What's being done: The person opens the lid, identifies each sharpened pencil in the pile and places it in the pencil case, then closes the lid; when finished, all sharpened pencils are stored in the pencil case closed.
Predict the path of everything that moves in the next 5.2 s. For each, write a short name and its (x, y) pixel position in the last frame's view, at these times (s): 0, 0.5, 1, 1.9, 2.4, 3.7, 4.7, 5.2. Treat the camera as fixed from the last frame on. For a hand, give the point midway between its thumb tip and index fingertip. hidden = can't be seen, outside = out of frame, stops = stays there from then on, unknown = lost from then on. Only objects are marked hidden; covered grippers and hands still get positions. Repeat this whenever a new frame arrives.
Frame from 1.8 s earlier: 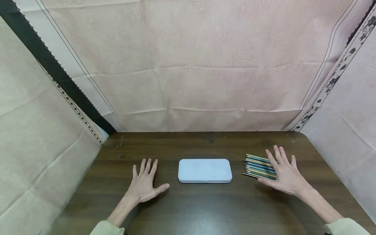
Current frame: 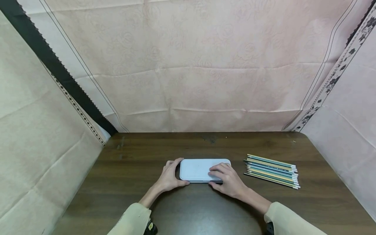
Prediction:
light blue pencil case with hinged lid: (205, 170) (205, 169) (206, 170) (206, 166) (206, 162) stops
right hand: (207, 180) (207, 179) (207, 178) (218, 165) (224, 150) (228, 145) (260, 163) (283, 178)

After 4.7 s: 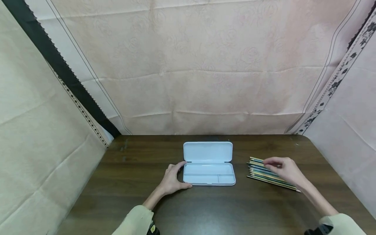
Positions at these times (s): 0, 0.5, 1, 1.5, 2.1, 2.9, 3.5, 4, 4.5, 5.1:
yellow pencil: hidden hidden hidden hidden (271, 181) (272, 182) (270, 178) (257, 174) (243, 173) (227, 172)
right hand: (263, 165) (286, 180) (291, 184) (289, 185) (287, 186) (286, 186) (281, 183) (267, 178) (251, 175) (235, 174)

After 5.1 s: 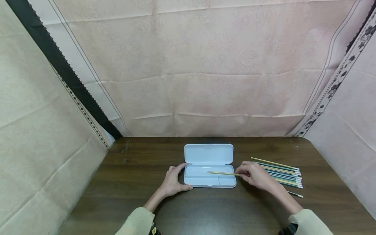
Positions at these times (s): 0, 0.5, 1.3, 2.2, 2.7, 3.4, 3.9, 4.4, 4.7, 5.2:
yellow pencil: (228, 174) (219, 173) (211, 172) stops
right hand: (236, 176) (228, 175) (218, 173) (218, 172) (249, 166) (280, 179) (286, 183) stops

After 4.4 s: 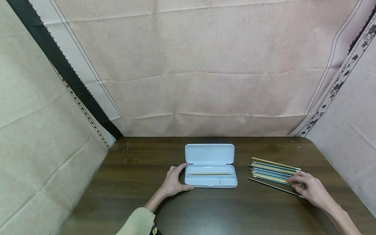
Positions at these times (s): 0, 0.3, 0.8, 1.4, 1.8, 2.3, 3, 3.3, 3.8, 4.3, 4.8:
blue pencil: hidden (275, 181) (275, 181) (275, 181) (275, 181) (275, 181) (273, 179) (270, 178) (261, 175) (250, 173) (240, 172)
right hand: (289, 184) (289, 184) (289, 186) (289, 185) (289, 185) (289, 185) (284, 183) (283, 183) (273, 180) (263, 177) (252, 175)

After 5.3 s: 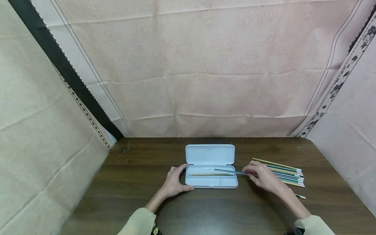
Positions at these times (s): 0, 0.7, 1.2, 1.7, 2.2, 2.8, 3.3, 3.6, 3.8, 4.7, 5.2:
blue pencil: (232, 172) (222, 171) (218, 172) (212, 173) stops
right hand: (243, 174) (234, 173) (228, 173) (224, 174) (222, 175) (236, 171) (265, 176) (277, 180) (281, 181) (289, 185) (289, 185)

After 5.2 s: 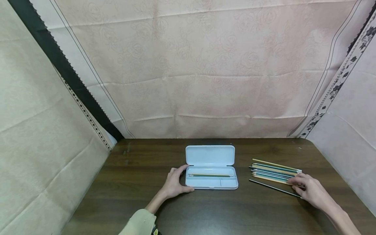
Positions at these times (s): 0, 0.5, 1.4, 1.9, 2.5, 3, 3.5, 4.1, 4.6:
yellow pencil: (276, 181) (276, 181) (275, 181) (274, 180) (270, 178) (263, 176) (253, 175) (242, 173) (230, 172)
right hand: (289, 185) (288, 186) (288, 185) (286, 185) (282, 182) (274, 180) (264, 178) (252, 175) (240, 174)

